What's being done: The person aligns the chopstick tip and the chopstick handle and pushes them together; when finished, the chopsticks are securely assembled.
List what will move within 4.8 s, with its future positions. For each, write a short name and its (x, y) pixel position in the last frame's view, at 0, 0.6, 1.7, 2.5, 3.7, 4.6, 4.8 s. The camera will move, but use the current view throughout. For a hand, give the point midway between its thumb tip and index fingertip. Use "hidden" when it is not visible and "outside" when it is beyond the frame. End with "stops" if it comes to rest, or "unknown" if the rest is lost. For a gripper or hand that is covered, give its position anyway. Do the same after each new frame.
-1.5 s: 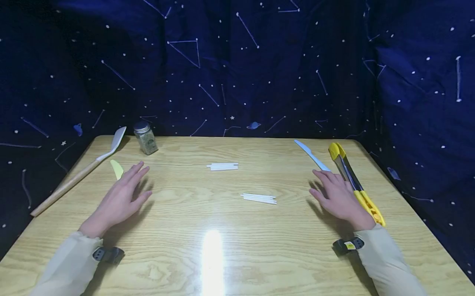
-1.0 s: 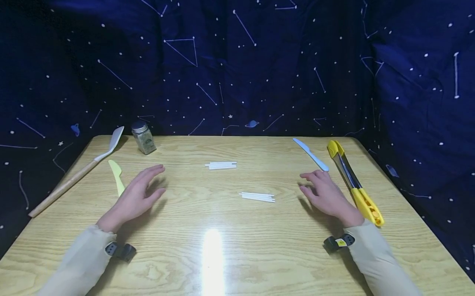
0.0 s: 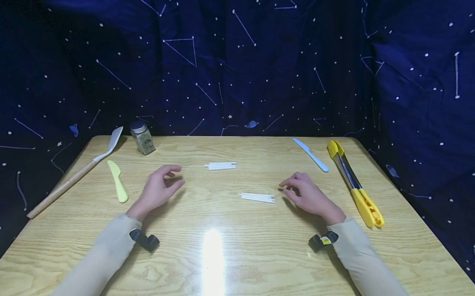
white chopstick handle: (222, 166) (222, 166) (222, 166) (221, 165) (215, 159) (219, 153) (225, 153)
white chopstick tip: (258, 196) (258, 196) (258, 196) (256, 196) (259, 186) (264, 172) (265, 161)
left hand: (187, 175) (201, 172) (221, 163) (219, 164) (213, 159) (218, 156) (224, 157)
right hand: (286, 189) (278, 192) (270, 196) (270, 196) (270, 184) (271, 175) (270, 171)

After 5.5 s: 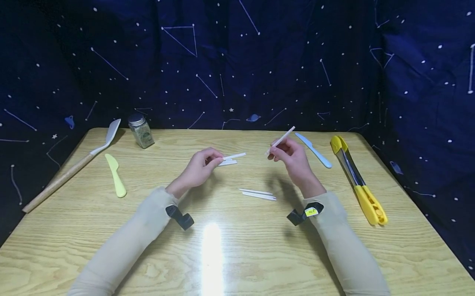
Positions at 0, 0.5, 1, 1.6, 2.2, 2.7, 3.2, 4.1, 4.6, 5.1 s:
white chopstick handle: (232, 157) (236, 156) (236, 157) (238, 160) (240, 161) (240, 163) (241, 165) (235, 193) (234, 194) (232, 188)
white chopstick tip: (280, 141) (278, 144) (274, 147) (274, 149) (275, 150) (274, 152) (274, 152) (253, 161) (248, 160) (239, 153)
left hand: (228, 159) (232, 159) (233, 160) (234, 163) (236, 165) (237, 167) (239, 170) (248, 181) (245, 182) (239, 178)
right hand: (276, 147) (271, 146) (267, 149) (266, 152) (267, 154) (266, 156) (266, 157) (251, 169) stops

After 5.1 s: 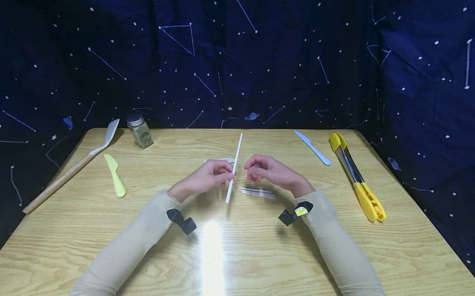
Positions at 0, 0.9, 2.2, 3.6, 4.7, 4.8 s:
white chopstick handle: (231, 186) (190, 166) (169, 166) hidden (169, 167) (169, 167)
white chopstick tip: (237, 151) (194, 139) (179, 146) stops
left hand: (238, 176) (196, 157) (176, 160) (197, 155) (214, 166) (214, 166)
right hand: (252, 170) (255, 181) (264, 189) (266, 190) stops

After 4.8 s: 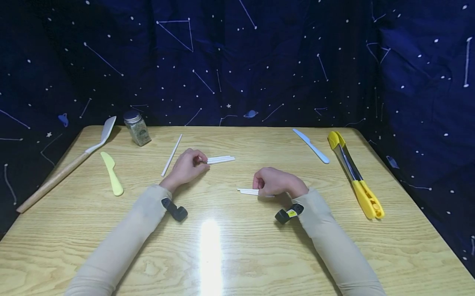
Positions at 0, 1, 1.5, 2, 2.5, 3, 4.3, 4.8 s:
white chopstick handle: (221, 161) (220, 163) (220, 163) (221, 159) (228, 155) (232, 156) (235, 158) (235, 159)
white chopstick tip: (254, 191) (254, 190) (255, 188) (257, 180) (262, 166) (270, 150) stops
left hand: (213, 164) (212, 167) (214, 167) (212, 162) (218, 159) (223, 161) (225, 163) (225, 165)
right hand: (264, 192) (264, 192) (264, 190) (266, 184) (267, 171) (269, 154) (268, 150) (268, 150)

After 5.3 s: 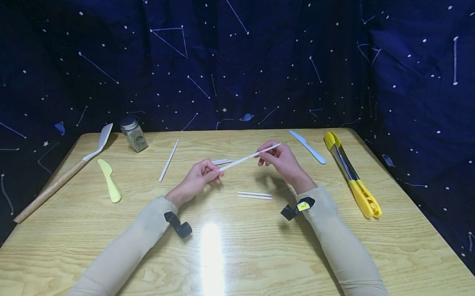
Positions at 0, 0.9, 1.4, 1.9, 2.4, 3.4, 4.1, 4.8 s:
white chopstick handle: (232, 165) (235, 170) (236, 169) (237, 169) (232, 186) (226, 200) (212, 181) (191, 173)
white chopstick tip: (264, 150) (264, 151) (266, 150) (266, 150) (256, 159) (244, 167) (222, 147) (199, 141)
left hand: (224, 172) (229, 179) (229, 179) (231, 181) (240, 182) (240, 184) (222, 166) (200, 158)
right hand: (264, 152) (265, 153) (266, 153) (266, 154) (257, 163) (246, 172) (249, 179) (254, 190)

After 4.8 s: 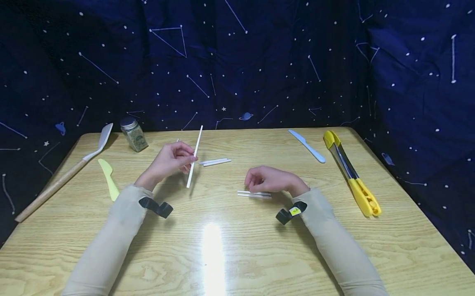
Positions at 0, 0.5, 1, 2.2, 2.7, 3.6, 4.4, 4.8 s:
white chopstick handle: (191, 172) (184, 172) (180, 173) stops
white chopstick tip: (198, 141) (188, 141) (183, 146) (182, 151) stops
left hand: (200, 157) (191, 158) (186, 160) (186, 162) (189, 159) (207, 166) (210, 172) (213, 176)

